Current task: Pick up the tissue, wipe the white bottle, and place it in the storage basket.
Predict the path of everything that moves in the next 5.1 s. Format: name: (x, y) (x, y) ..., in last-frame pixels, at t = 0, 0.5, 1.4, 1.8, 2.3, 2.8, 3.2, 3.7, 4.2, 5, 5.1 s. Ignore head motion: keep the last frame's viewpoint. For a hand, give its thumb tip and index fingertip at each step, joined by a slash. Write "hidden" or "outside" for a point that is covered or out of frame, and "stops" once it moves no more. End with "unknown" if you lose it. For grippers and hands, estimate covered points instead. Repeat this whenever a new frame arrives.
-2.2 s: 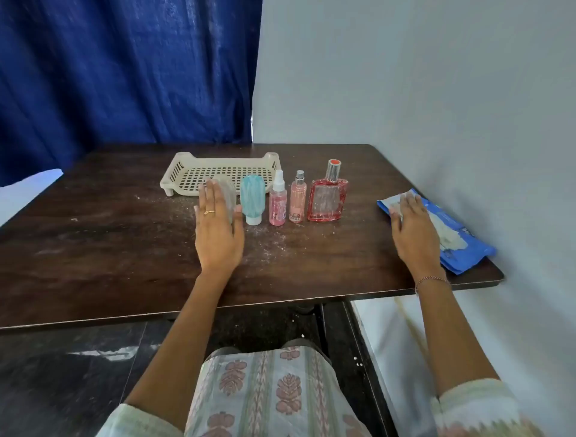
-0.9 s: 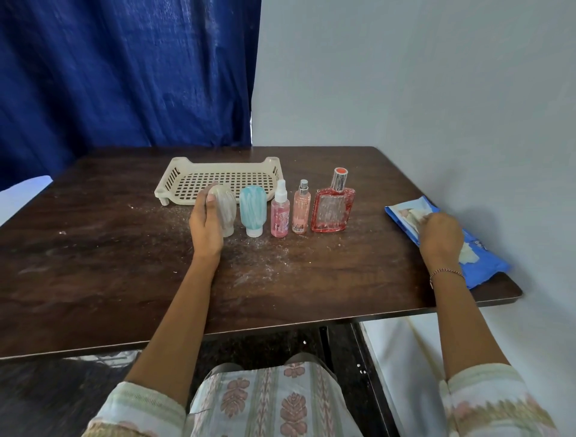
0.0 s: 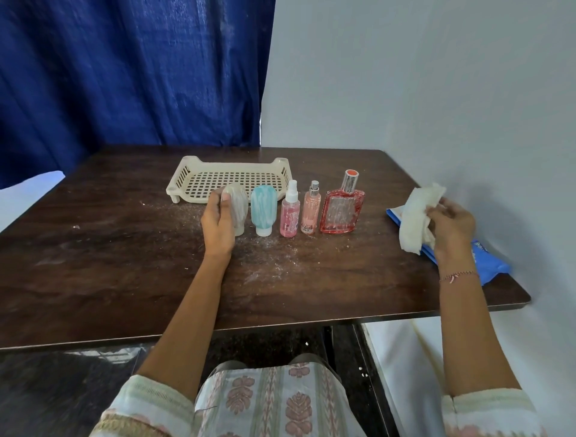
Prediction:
white squeeze bottle: (237, 208) (237, 208) (237, 208) (237, 208) (237, 208) (237, 208) (237, 208) (237, 208) (236, 211) (215, 219) (213, 219)
white tissue: (419, 214) (438, 213) (430, 229) (429, 229) (424, 229) (442, 232) (451, 185) (413, 165) (283, 162) (207, 191) (206, 191)
stack of white tissues: (414, 230) (437, 230) (437, 239) (442, 238) stops
left hand: (226, 193)/(232, 187) (226, 193)/(232, 190) (227, 193)/(234, 190) (226, 194)/(234, 192) (226, 194)/(233, 191) (226, 194)/(233, 193) (228, 195)/(235, 193) (227, 194)/(233, 191) (227, 195)/(232, 193) (204, 203)/(212, 195) (201, 201)/(211, 196)
right hand: (426, 209)/(435, 198) (447, 195)/(454, 191) (441, 222)/(441, 225) (435, 225)/(434, 221) (431, 224)/(423, 225) (452, 227)/(440, 223) (467, 206)/(458, 189) (408, 174)/(428, 143) (294, 169)/(295, 146) (223, 202)/(215, 180) (223, 201)/(215, 181)

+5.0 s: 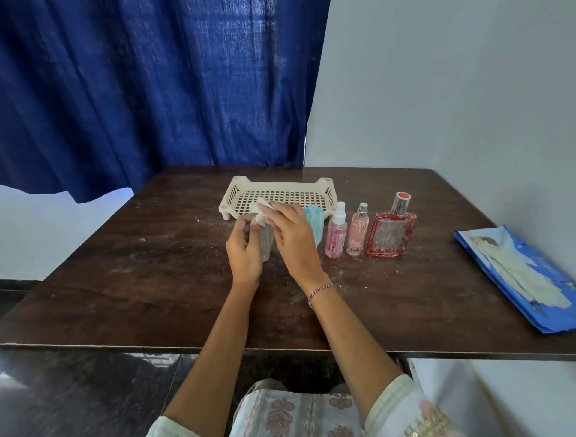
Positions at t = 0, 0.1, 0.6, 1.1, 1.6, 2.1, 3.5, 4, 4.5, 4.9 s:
white squeeze bottle: (265, 238) (264, 238) (267, 239) (265, 241) (266, 242) (264, 242) (257, 235) (254, 228) stops
white tissue: (261, 212) (260, 212) (264, 212) (259, 218) (265, 215) (267, 221) (259, 236) (260, 249) (265, 243) (266, 239)
left hand: (255, 222)/(262, 215) (252, 220)/(262, 216) (263, 223)/(264, 209) (264, 222)/(262, 209) (264, 223)/(268, 206) (260, 223)/(267, 210) (253, 211)/(256, 203) (244, 210)/(255, 197) (240, 211)/(254, 202) (243, 212)/(256, 204)
right hand: (273, 222)/(267, 201) (273, 221)/(267, 202) (272, 219)/(269, 210) (265, 226)/(257, 210) (273, 223)/(270, 212) (272, 231)/(270, 220) (259, 244)/(257, 236) (262, 251)/(256, 245) (267, 245)/(262, 239) (268, 242)/(269, 217)

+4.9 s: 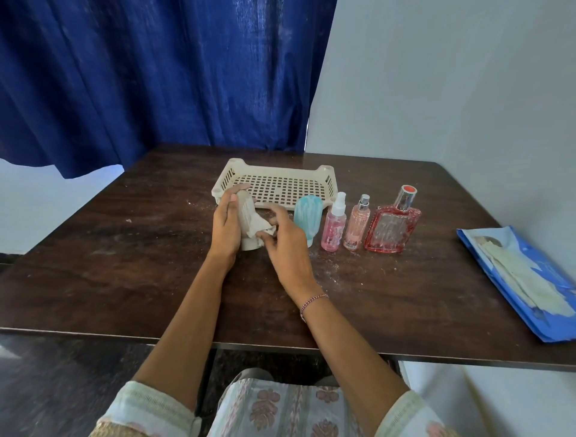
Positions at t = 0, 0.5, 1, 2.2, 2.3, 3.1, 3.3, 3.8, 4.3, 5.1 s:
white tissue: (258, 228) (256, 234) (246, 232) (246, 235) (248, 232) (246, 235) (254, 228) (248, 225) (251, 221) (251, 217)
left hand: (235, 197)/(250, 189) (233, 197)/(247, 190) (232, 200)/(246, 189) (236, 195)/(248, 181) (235, 195)/(245, 180) (240, 197)/(254, 186) (245, 198)/(260, 190) (247, 200)/(265, 193) (249, 201)/(267, 195) (249, 201)/(270, 197)
right hand: (260, 231)/(263, 205) (255, 231)/(255, 213) (253, 237)/(249, 232) (254, 236)/(253, 231) (255, 236)/(253, 227) (249, 236)/(245, 232) (259, 228)/(257, 221) (255, 233)/(250, 221) (255, 226)/(255, 217) (259, 223)/(254, 210)

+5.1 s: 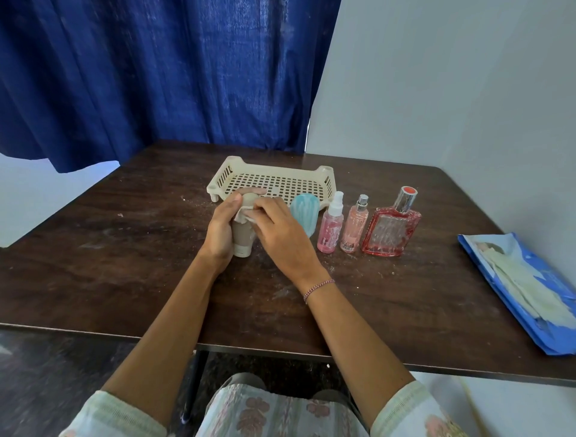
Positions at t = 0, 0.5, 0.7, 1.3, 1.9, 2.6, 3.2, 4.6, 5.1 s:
white squeeze bottle: (244, 226) (244, 227) (242, 228) (242, 226) (238, 223) (230, 221) (231, 221) (252, 231) (238, 224)
white tissue: (245, 214) (255, 207) (248, 211) (253, 218) (251, 227) (245, 235) (241, 239) (260, 205) (251, 230)
left hand: (243, 197)/(266, 194) (243, 195)/(267, 193) (243, 194)/(263, 195) (239, 192)/(260, 197) (231, 190)/(253, 195) (218, 187)/(241, 194) (218, 187)/(240, 194) (248, 197)/(274, 197) (227, 189)/(255, 190)
right hand: (253, 221)/(248, 207) (262, 211)/(260, 201) (255, 220)/(249, 204) (256, 219)/(256, 212) (253, 227)/(253, 220) (247, 234)/(246, 227) (240, 241)/(241, 233) (267, 206)/(264, 193) (248, 231)/(244, 220)

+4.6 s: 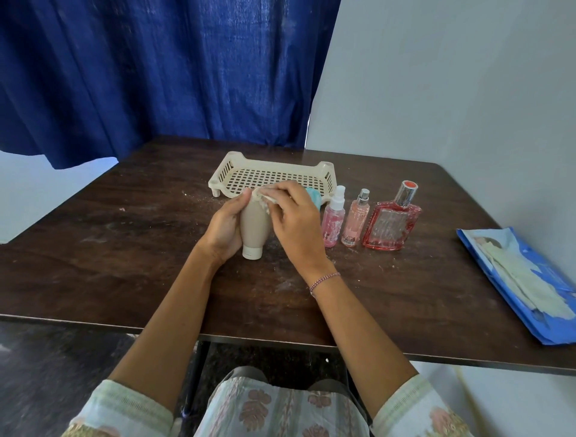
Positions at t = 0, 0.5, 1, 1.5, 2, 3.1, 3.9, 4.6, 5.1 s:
white squeeze bottle: (255, 224) (241, 218) (240, 217) (248, 218) (249, 216) (245, 213) (247, 212) (250, 220) (247, 223)
white tissue: (263, 198) (254, 223) (252, 236) (259, 214) (254, 216) (260, 216) (247, 211) (254, 204) (250, 202)
left hand: (251, 191)/(277, 190) (229, 183)/(257, 184) (229, 184)/(255, 185) (236, 184)/(243, 181) (250, 188)/(251, 180) (235, 186)/(251, 179) (241, 183)/(261, 176) (251, 190)/(270, 181) (254, 194)/(269, 194)
right hand: (270, 199)/(267, 187) (251, 224)/(246, 213) (243, 240)/(241, 231) (258, 214)/(256, 202) (253, 216)/(251, 204) (257, 218)/(255, 204) (254, 215)/(250, 203) (263, 206)/(260, 193) (255, 208)/(252, 195)

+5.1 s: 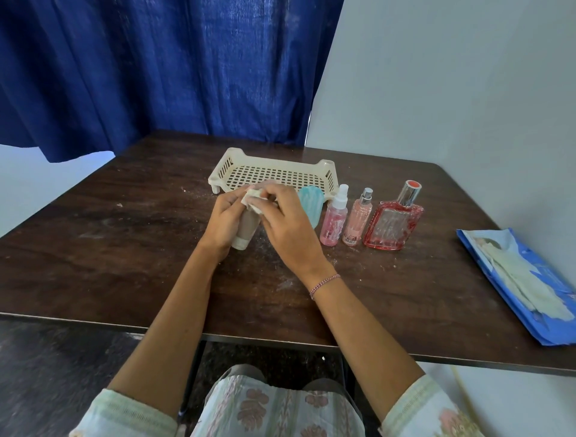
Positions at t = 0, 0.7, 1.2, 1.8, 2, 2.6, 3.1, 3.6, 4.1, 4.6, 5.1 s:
white squeeze bottle: (248, 221) (251, 222) (252, 221) (248, 221) (246, 221) (239, 221) (236, 218) (234, 215) (246, 231) (240, 223) (242, 223)
white tissue: (253, 199) (258, 198) (265, 195) (265, 199) (266, 201) (254, 207) (254, 214) (246, 227) (260, 205) (238, 235) (258, 204)
left hand: (257, 192)/(271, 192) (261, 194)/(260, 194) (251, 184)/(262, 191) (252, 181)/(260, 190) (257, 180)/(253, 191) (239, 174)/(253, 179) (233, 172)/(246, 175) (228, 174)/(247, 183) (260, 185)/(267, 189) (242, 180)/(253, 180) (245, 177)/(256, 184)
right hand: (258, 205)/(255, 193) (268, 204)/(267, 190) (272, 199)/(270, 186) (275, 200)/(268, 184) (276, 202)/(269, 184) (263, 211)/(256, 196) (256, 215)/(251, 201) (251, 227)/(242, 216) (268, 206)/(262, 193) (242, 232)/(236, 222) (268, 206)/(262, 193)

